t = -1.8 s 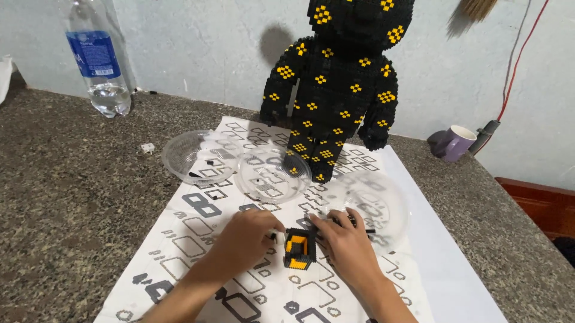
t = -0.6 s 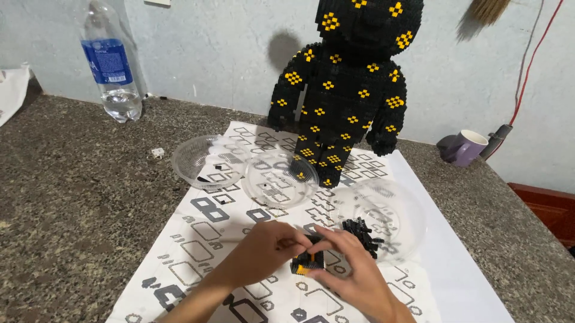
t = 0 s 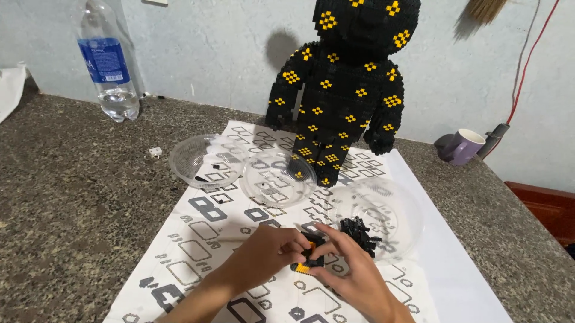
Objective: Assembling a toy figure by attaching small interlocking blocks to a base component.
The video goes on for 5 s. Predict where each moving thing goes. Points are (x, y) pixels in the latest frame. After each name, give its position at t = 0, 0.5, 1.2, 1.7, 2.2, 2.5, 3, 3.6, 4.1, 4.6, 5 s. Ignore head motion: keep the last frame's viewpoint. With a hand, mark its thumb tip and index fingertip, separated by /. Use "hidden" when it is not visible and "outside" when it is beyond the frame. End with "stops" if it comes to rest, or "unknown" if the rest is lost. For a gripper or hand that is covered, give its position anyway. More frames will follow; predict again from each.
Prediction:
left hand: (302, 259)/(305, 249) (303, 261)/(301, 256) (303, 262)/(300, 257) (299, 261)/(302, 261) (301, 262)/(298, 263) (299, 263)/(299, 264) (298, 264)/(301, 261) (301, 266)/(297, 264) (303, 271)/(298, 270) stops

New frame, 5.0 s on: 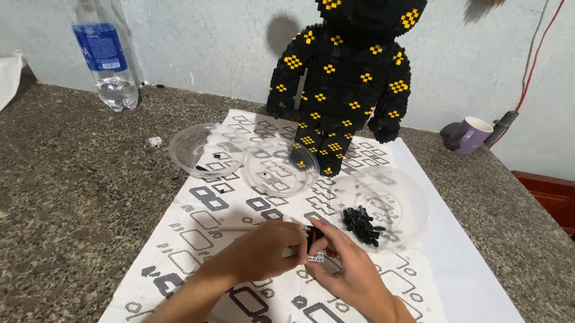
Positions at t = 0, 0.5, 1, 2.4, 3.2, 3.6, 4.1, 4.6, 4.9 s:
small white-headed toy hammer: (243, 229) (243, 229) (243, 229) (243, 229) (274, 228) (297, 238) (305, 233) (304, 232) (300, 233)
left hand: (304, 261)/(298, 260) (302, 263)/(297, 260) (302, 261)/(298, 259) (271, 230)/(265, 213) (266, 237)/(267, 230) (293, 241)/(295, 240) (297, 238)/(303, 235) (297, 238)/(301, 234) (295, 238)/(297, 232)
right hand: (310, 269)/(311, 218) (312, 269)/(312, 218) (310, 268)/(312, 218) (311, 260)/(313, 214) (310, 261)/(310, 215) (308, 261)/(310, 213) (308, 261)/(314, 210) (306, 262)/(318, 208) (305, 262)/(319, 208)

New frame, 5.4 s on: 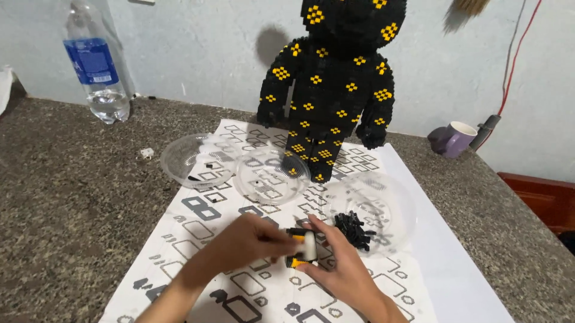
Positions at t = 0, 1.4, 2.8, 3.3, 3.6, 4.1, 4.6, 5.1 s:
black and yellow block assembly: (301, 249) (302, 254) (304, 245) (304, 246) (303, 247) (311, 238) (315, 236) (311, 243)
small white-headed toy hammer: (298, 244) (297, 237) (253, 216) hidden hidden hidden (217, 247) (217, 247)
left hand: (292, 251)/(296, 245) (293, 244)/(289, 249) (258, 220)/(255, 213) (265, 242)/(258, 235) (273, 245)/(278, 218) (300, 252)/(304, 217) (306, 253)/(307, 223) (305, 253)/(310, 209)
right hand: (301, 271)/(311, 215) (301, 272)/(313, 217) (302, 269)/(315, 213) (302, 268)/(311, 216) (302, 270)/(310, 216) (325, 242)/(324, 210) (334, 231)/(318, 215) (307, 266)/(312, 231)

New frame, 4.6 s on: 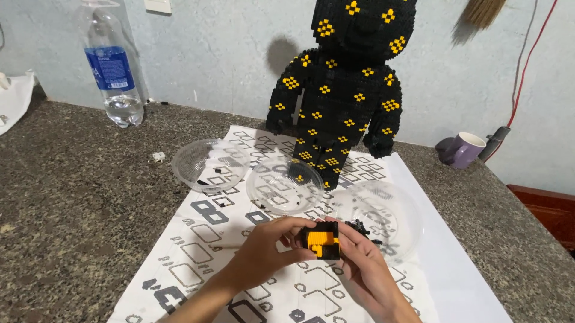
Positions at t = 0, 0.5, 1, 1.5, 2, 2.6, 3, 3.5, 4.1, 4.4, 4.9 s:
black and yellow block assembly: (321, 240) (317, 247) (315, 256) (316, 255) (316, 259) (309, 266) (308, 273) (310, 274) (316, 250) (317, 259) (316, 262)
left hand: (312, 257)/(313, 227) (311, 257)/(317, 213) (312, 267)/(322, 241) (308, 264)/(317, 237) (315, 278)/(311, 246) (298, 217)/(304, 246) (300, 229)/(297, 251) (302, 230)/(299, 251) (299, 225)/(308, 229) (298, 220)/(304, 245) (297, 225)/(304, 253)
right hand: (340, 236)/(324, 219) (313, 270)/(318, 235) (316, 280)/(319, 239) (316, 277)/(319, 239) (314, 282)/(325, 243) (297, 287)/(314, 256) (295, 293)/(312, 260) (297, 293)/(313, 260) (335, 247)/(324, 234) (331, 248)/(322, 238) (335, 244)/(315, 243)

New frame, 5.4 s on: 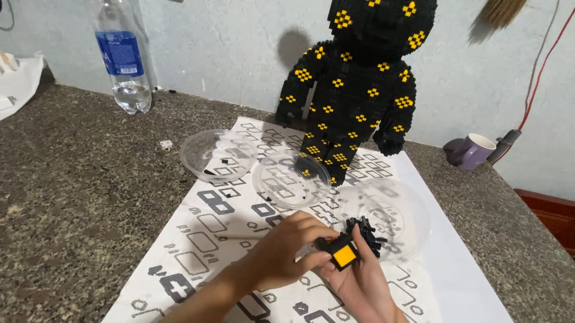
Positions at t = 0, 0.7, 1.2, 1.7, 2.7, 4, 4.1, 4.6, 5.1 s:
black and yellow block assembly: (341, 253) (342, 243) (343, 244) (314, 258) (334, 239) (325, 242) (325, 241) (324, 240) (331, 238)
left hand: (325, 261)/(332, 237) (320, 252)/(337, 224) (320, 252)/(337, 226) (295, 210)/(305, 189) (295, 259)/(301, 255) (313, 234)/(317, 224) (313, 234)/(316, 225) (311, 230)/(315, 222) (318, 240)/(325, 229)
right hand: (358, 226)/(331, 235) (334, 248)/(325, 232) (334, 256)/(330, 225) (307, 279)/(305, 239) (322, 261)/(338, 222) (314, 263)/(330, 220) (313, 263)/(330, 219) (316, 261)/(328, 219) (342, 237)/(320, 241)

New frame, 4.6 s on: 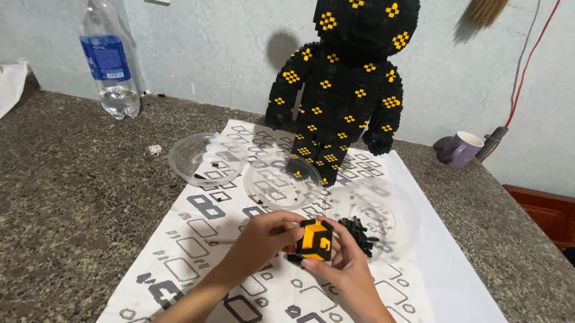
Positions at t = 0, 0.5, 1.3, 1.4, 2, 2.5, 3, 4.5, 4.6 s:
black and yellow block assembly: (314, 241) (320, 240) (317, 239) (315, 240) (276, 252) (271, 262) (276, 263) stops
black U-shaped block frame: hidden hidden (294, 256) (294, 256) (302, 250) (300, 246) (305, 234) (296, 233) (296, 233)
left hand: (300, 232)/(304, 224) (306, 242)/(314, 231) (296, 241)/(311, 227) (300, 238)/(309, 222) (279, 243)/(286, 236) (275, 257)/(281, 249) (290, 237)/(302, 212) (291, 230)/(297, 216) (290, 230)/(295, 215)
right hand: (306, 264)/(317, 221) (332, 238)/(311, 243) (309, 264)/(325, 218) (304, 264)/(323, 218) (296, 274)/(306, 233) (304, 266)/(306, 238) (323, 254)/(326, 230) (353, 238)/(354, 222) (349, 241)/(352, 223)

